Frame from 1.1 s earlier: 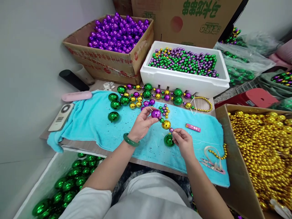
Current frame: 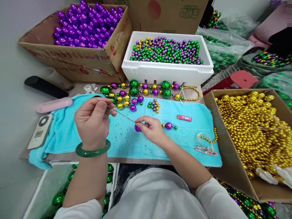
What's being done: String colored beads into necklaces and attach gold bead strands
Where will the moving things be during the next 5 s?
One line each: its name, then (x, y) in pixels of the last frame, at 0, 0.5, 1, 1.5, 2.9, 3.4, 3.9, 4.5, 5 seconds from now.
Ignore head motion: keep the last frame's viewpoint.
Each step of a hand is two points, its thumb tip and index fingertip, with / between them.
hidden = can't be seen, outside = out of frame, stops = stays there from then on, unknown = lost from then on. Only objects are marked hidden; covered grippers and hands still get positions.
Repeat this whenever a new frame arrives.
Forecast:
long beading needle: (123, 115) (123, 112) (87, 136) hidden (146, 127) (135, 119) (122, 119) (151, 112) (150, 110)
medium purple bead: (138, 127) (141, 124) (144, 121) (142, 124) stops
small gold bead: hidden hidden hidden hidden (129, 109) (137, 122) (136, 129) (155, 121) (152, 116)
left hand: (106, 101)/(110, 103) (141, 125)/(141, 114) (144, 125)/(146, 119) (159, 112)/(159, 113) (132, 108)/(131, 102) (134, 121)/(135, 119) (124, 123)/(125, 121) (120, 113)/(122, 113) (125, 113)/(126, 113)
right hand: (138, 123)/(134, 124) (140, 117)/(135, 119) (117, 147)/(111, 148) (147, 141)/(145, 141) (157, 138)/(155, 139) (148, 135)/(147, 135) (138, 135)/(138, 133) (155, 124)/(157, 125) (153, 118)/(155, 120)

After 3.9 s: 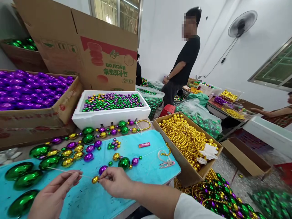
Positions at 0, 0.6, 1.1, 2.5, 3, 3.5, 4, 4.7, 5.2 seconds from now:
long beading needle: (75, 174) (111, 151) (109, 150) (88, 181) (90, 179) (97, 171) (93, 166) (110, 162) (109, 163)
small gold bead: (95, 179) (117, 158) (113, 154) (103, 182) (103, 181) (104, 173) (111, 172) (123, 166) (122, 170)
large green bead: (24, 203) (24, 203) (24, 203) (49, 179) (53, 178) (90, 169) (99, 167) (115, 163) (112, 170)
left hand: (79, 175)/(79, 174) (70, 170)/(72, 170) (77, 168)/(79, 167) (38, 173)/(47, 172) (48, 172)/(48, 174) (86, 168)/(89, 162) (86, 159)/(97, 157) (90, 155)/(93, 154) (111, 141)/(113, 141)
right hand: (99, 185)/(98, 184) (116, 160)/(119, 161) (114, 155)/(116, 157) (106, 183)/(109, 186) (106, 181)/(109, 184) (105, 174)/(108, 176) (112, 172)/(115, 173) (124, 166)/(126, 169) (122, 168)/(125, 172)

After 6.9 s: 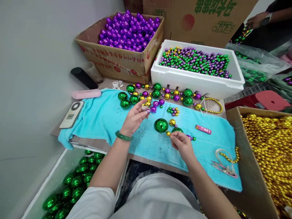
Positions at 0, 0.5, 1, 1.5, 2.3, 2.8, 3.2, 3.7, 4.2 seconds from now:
long beading needle: (155, 119) (146, 119) (142, 115) (149, 116) (155, 122) (156, 122) (158, 122) (157, 114) (162, 115)
partly strung bead necklace: (177, 130) (173, 128) (173, 129) (171, 126) stops
small gold bead: (168, 133) (164, 132) (160, 131) (156, 129) stops
large green bead: (161, 125) (149, 133) (151, 130) (160, 134) stops
small purple bead: (148, 111) (149, 128) (158, 132) (168, 136) stops
medium gold bead: hidden hidden hidden hidden (138, 104) (143, 108) (146, 109) (164, 125) (168, 125)
left hand: (149, 113)/(148, 104) (143, 109)/(142, 109) (134, 102)/(137, 103) (147, 109)/(146, 104) (135, 100)/(139, 103) (142, 107)/(143, 103) (145, 109)/(147, 104) (161, 108)/(162, 109) (163, 106)/(164, 105)
right hand: (170, 136)/(171, 137) (157, 129)/(157, 123) (152, 128)/(152, 129) (159, 132)/(159, 133) (165, 132)/(165, 135) (165, 132)/(165, 134) (166, 130)/(165, 132) (168, 130)/(168, 133) (173, 131)/(172, 133)

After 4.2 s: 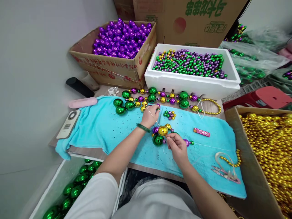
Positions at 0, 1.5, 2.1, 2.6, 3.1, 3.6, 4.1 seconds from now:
long beading needle: (156, 121) (158, 119) (151, 122) (150, 122) (151, 123) (149, 123) (140, 123)
partly strung bead necklace: (169, 130) (169, 130) (169, 130) (169, 130) (169, 130) (169, 130) (164, 132)
medium gold bead: (163, 131) (165, 129) (160, 132) (159, 132) (157, 130) (157, 131) (146, 131)
small green bead: hidden (161, 124) (155, 127) (155, 126) (153, 125) (152, 125) (144, 125)
medium purple bead: hidden (148, 114) (139, 110) (135, 110) (138, 112) (137, 113) (134, 119)
left hand: (159, 110)/(160, 109) (153, 117)/(152, 113) (137, 106)/(139, 106) (139, 109)/(135, 105) (143, 114)/(139, 107) (141, 115)/(133, 103) (132, 110)/(137, 111)
right hand: (168, 137)/(167, 139) (168, 136)/(168, 137) (164, 137)/(165, 140) (164, 137)/(165, 140) (162, 136)/(162, 138) (161, 136)/(162, 138) (150, 136)/(152, 133)

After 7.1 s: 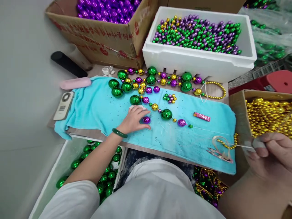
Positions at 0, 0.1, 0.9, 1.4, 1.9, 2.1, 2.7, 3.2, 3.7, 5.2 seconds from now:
long beading needle: (240, 146) (229, 142) (202, 103) (203, 101) (160, 121) (157, 123) (158, 123) (160, 126) (156, 119) (159, 119)
small gold bead: hidden hidden hidden hidden (142, 112) (141, 111) (142, 111) (149, 118) (166, 128) (166, 125)
large green bead: (117, 92) (117, 92) (117, 92) (117, 92) (117, 92) (117, 92) (117, 92) (117, 92) (115, 91) (148, 108)
left hand: (150, 125)/(150, 112) (149, 113)/(148, 104) (178, 101)/(177, 102) (183, 102)/(187, 102) (141, 111)/(141, 108) (140, 111)/(140, 108) (140, 111)/(143, 108) (146, 114)/(150, 112) (120, 91)/(112, 90) (148, 113)/(146, 101)
right hand: (267, 139)/(262, 139) (250, 136)/(248, 134) (205, 122)/(204, 122) (205, 124)/(205, 123) (173, 134)/(171, 135) (171, 136)/(169, 136) (172, 135)/(171, 136) (171, 134)/(171, 135) (169, 131)/(169, 133) (169, 129)/(168, 131)

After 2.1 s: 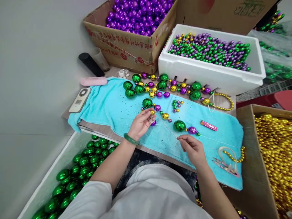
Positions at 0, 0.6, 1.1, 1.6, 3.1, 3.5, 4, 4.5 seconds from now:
long beading needle: (167, 126) (168, 126) (169, 129) (165, 121) (169, 122) (170, 122) (172, 121) (196, 112)
small gold bead: (152, 113) (154, 113) (160, 120) (175, 132) (175, 129) (177, 129) (181, 129) (204, 132)
large green bead: (130, 94) (130, 94) (130, 94) (128, 92) (161, 110) (163, 111) (174, 122) (199, 122)
left hand: (152, 113)/(152, 110) (152, 112)/(155, 110) (158, 116)/(161, 114) (133, 92)/(125, 91) (162, 114)/(160, 104) (164, 116)/(160, 104) (173, 132)/(178, 113) (178, 113)/(179, 113)
right hand: (179, 139)/(177, 140) (181, 139)/(178, 141) (180, 138)/(179, 139) (178, 135)/(177, 137) (178, 133)/(176, 134) (180, 132)/(178, 134) (183, 132)/(182, 135) (206, 133)/(204, 136)

